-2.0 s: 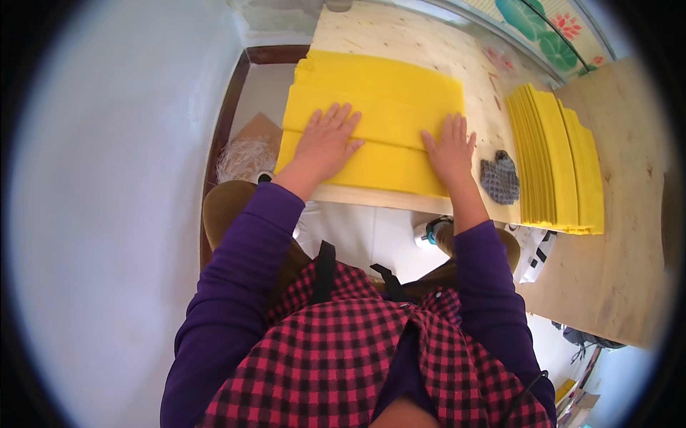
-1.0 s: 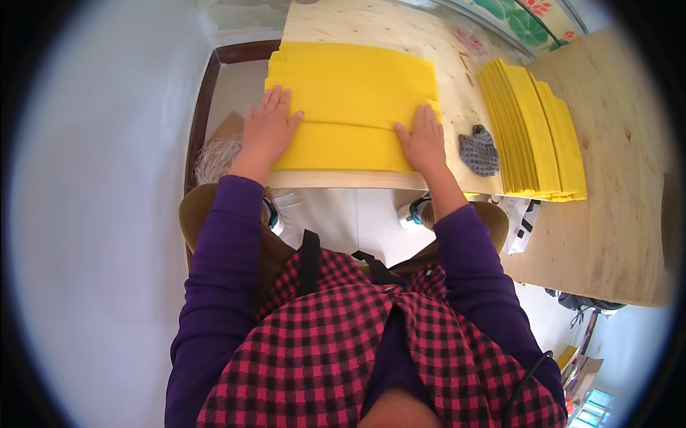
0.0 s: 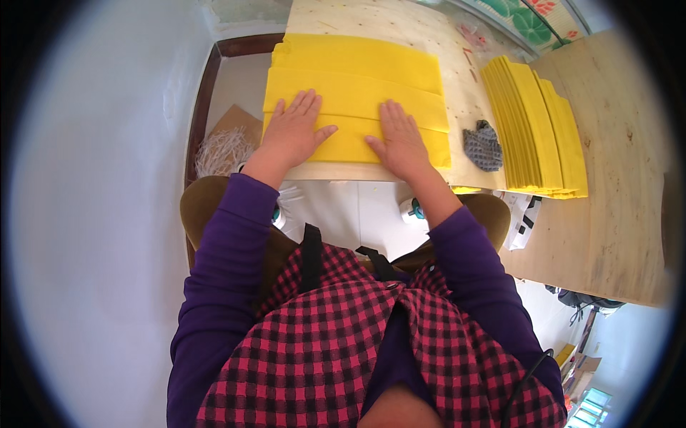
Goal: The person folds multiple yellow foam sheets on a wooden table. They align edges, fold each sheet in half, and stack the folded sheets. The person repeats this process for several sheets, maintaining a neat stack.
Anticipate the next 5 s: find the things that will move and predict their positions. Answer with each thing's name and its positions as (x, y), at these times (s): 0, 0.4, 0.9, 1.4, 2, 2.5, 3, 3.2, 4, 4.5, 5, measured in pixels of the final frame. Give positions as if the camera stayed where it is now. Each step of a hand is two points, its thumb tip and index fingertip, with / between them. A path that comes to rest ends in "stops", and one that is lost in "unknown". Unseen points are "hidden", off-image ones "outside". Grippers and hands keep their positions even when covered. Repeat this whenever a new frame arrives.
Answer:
yellow foam sheet: (356, 101) (358, 101) (355, 100) (355, 100) (365, 105) (364, 107) (360, 105) (361, 103) (367, 116) (361, 124) (377, 116)
left hand: (330, 127)/(316, 95) (303, 105)/(295, 93) (261, 98)/(264, 107) (261, 90)/(257, 92) (265, 92)/(262, 89) (273, 57)/(271, 62) (286, 53)/(288, 51) (288, 55)/(289, 50) (273, 93)/(279, 83) (321, 72)/(324, 50) (331, 100)/(331, 72)
right hand: (370, 135)/(388, 104) (440, 137)/(443, 131) (453, 126)/(441, 132) (449, 123)/(443, 128) (456, 130)/(447, 134) (448, 93)/(441, 99) (436, 79)/(431, 81) (439, 80)/(435, 77) (440, 120)/(441, 112) (439, 119)/(441, 112) (468, 103)/(455, 93)

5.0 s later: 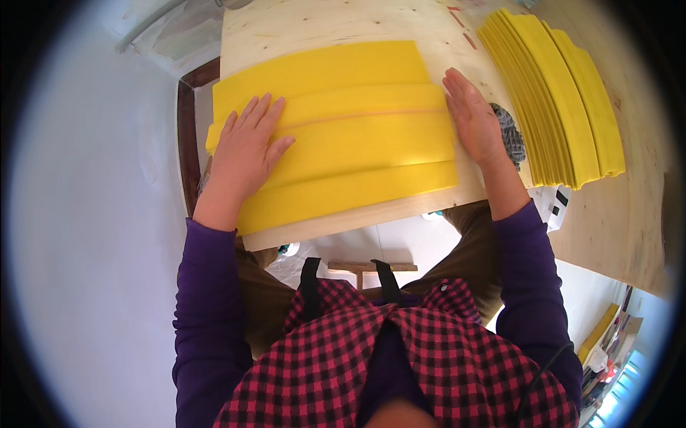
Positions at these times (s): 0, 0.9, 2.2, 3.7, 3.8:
yellow foam sheet: (343, 148) (331, 151) (323, 154) (334, 154) (334, 154)
left hand: (287, 138)/(278, 100) (243, 132)/(244, 110) (289, 145)/(280, 108) (296, 155)/(283, 114) (295, 154)/(283, 114)
right hand: (468, 86)/(450, 73) (455, 80)/(436, 71) (398, 105)/(391, 98) (311, 135)/(327, 87) (309, 138)/(324, 89)

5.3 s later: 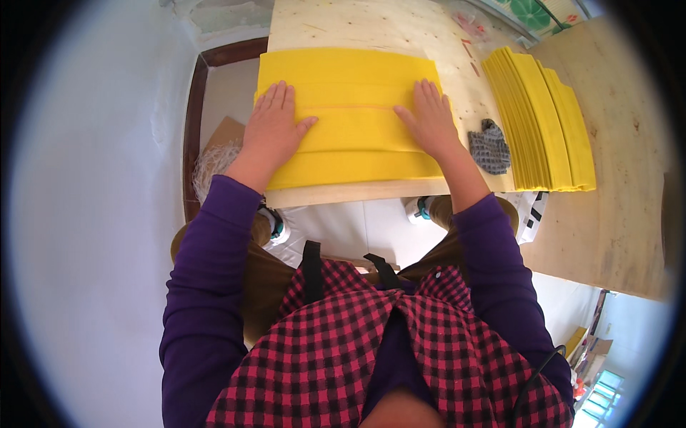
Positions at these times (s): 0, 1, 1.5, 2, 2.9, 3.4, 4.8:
yellow foam sheet: (353, 131) (360, 130) (354, 129) (353, 128) (356, 128) (439, 17) (427, 67)
left hand: (309, 117)/(286, 86) (344, 109)/(324, 75) (322, 100)/(288, 77) (315, 100)/(279, 79) (312, 93)/(268, 60) outside (416, 48)/(402, 41)
right hand: (393, 108)/(418, 82) (392, 107)/(421, 87) (392, 106)/(421, 86) (408, 107)/(434, 92) (358, 94)/(360, 82) (476, 15)/(466, 1) (453, 69)/(439, 65)

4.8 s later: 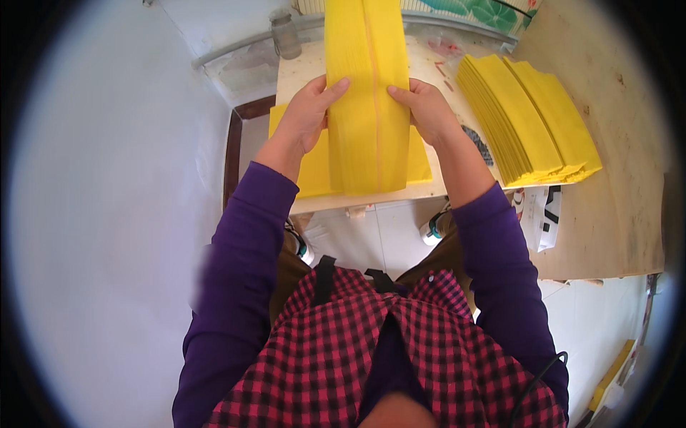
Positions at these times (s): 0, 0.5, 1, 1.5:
yellow foam sheet: (368, 94) (371, 144) stops
left hand: (345, 84)/(348, 81) (342, 141)/(335, 134) (343, 112)/(334, 105) (353, 101)/(343, 84)
right hand: (389, 89)/(382, 90) (390, 135)/(398, 126) (387, 148)/(393, 133) (380, 160)/(389, 137)

